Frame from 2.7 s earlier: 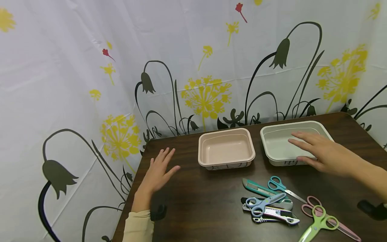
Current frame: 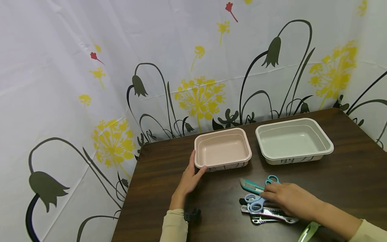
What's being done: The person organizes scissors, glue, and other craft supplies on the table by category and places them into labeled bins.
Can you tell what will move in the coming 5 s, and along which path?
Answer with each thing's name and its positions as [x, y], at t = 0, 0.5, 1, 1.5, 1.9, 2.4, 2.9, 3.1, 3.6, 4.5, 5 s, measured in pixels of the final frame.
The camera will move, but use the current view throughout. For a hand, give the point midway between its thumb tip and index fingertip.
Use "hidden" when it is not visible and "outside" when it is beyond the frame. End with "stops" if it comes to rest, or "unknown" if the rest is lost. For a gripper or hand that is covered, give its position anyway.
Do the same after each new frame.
light blue scissors: [260, 201] [274, 161] [286, 151] [285, 155] hidden hidden hidden hidden hidden hidden hidden
right hand: [257, 194] [269, 159] [284, 151] [281, 153] [281, 152] [282, 151] [284, 151] [286, 149] [289, 180] [296, 231] [298, 234]

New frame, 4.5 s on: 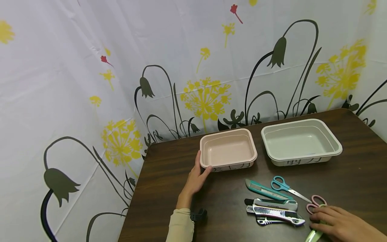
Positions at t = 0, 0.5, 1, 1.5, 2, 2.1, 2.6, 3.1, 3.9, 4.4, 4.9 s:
light green scissors: [316, 234] [315, 233] [314, 230] [311, 206] [312, 176] [310, 172] [302, 157] [300, 155] [298, 155] [298, 156] hidden
right hand: [303, 232] [305, 236] [305, 234] [303, 205] [309, 174] [306, 169] [298, 156] [298, 154] [294, 152] stops

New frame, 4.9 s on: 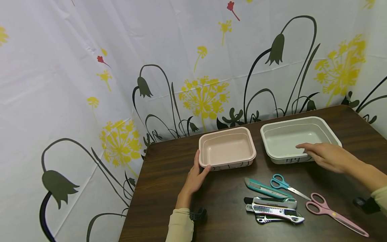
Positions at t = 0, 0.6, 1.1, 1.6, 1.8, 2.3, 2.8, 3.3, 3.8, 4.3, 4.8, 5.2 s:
pink scissors: [333, 214] [333, 214] [333, 214] [333, 214] [333, 214] [333, 214] [330, 213] [331, 211] [331, 213] [329, 209] [326, 201] [320, 187]
right hand: [292, 148] [293, 148] [298, 151] [305, 174] [309, 188] [312, 204] [318, 211] [321, 213] [322, 213] [320, 210] [316, 202] [310, 189]

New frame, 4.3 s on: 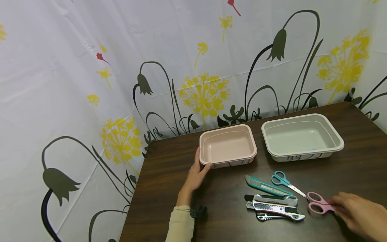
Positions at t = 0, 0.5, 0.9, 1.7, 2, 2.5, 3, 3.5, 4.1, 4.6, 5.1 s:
pink scissors: [330, 207] [327, 199] [320, 185] [305, 158] [303, 152] [301, 149] [299, 149] stops
right hand: [321, 207] [317, 199] [311, 186] [297, 158] [295, 152] [295, 150] [292, 149] [290, 148] [292, 147] [287, 148] [272, 172]

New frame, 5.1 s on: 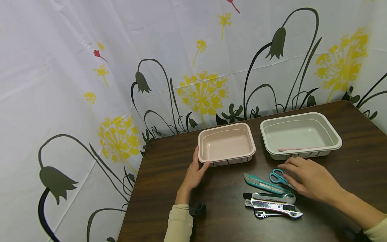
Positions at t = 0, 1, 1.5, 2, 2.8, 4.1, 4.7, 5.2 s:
teal-handled scissors: [282, 179] [284, 181] [286, 181] [290, 183] [297, 167] [296, 147] [293, 150] [293, 149]
right hand: [270, 171] [276, 181] [279, 182] [284, 183] [289, 168] [293, 146] stops

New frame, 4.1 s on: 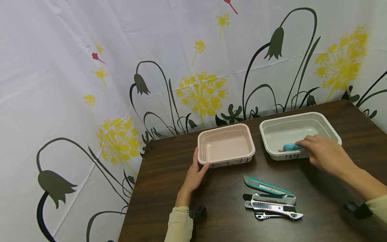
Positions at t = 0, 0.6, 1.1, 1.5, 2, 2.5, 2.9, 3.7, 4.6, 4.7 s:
white and silver utility knife: [274, 208] [274, 208] [274, 208] [274, 208] [274, 208] [271, 207] [271, 207] [270, 210] [254, 173] [251, 168]
right hand: [293, 147] [293, 149] [293, 149] [292, 149] [277, 167] [265, 204] [266, 208] [265, 209] [249, 170] [247, 166]

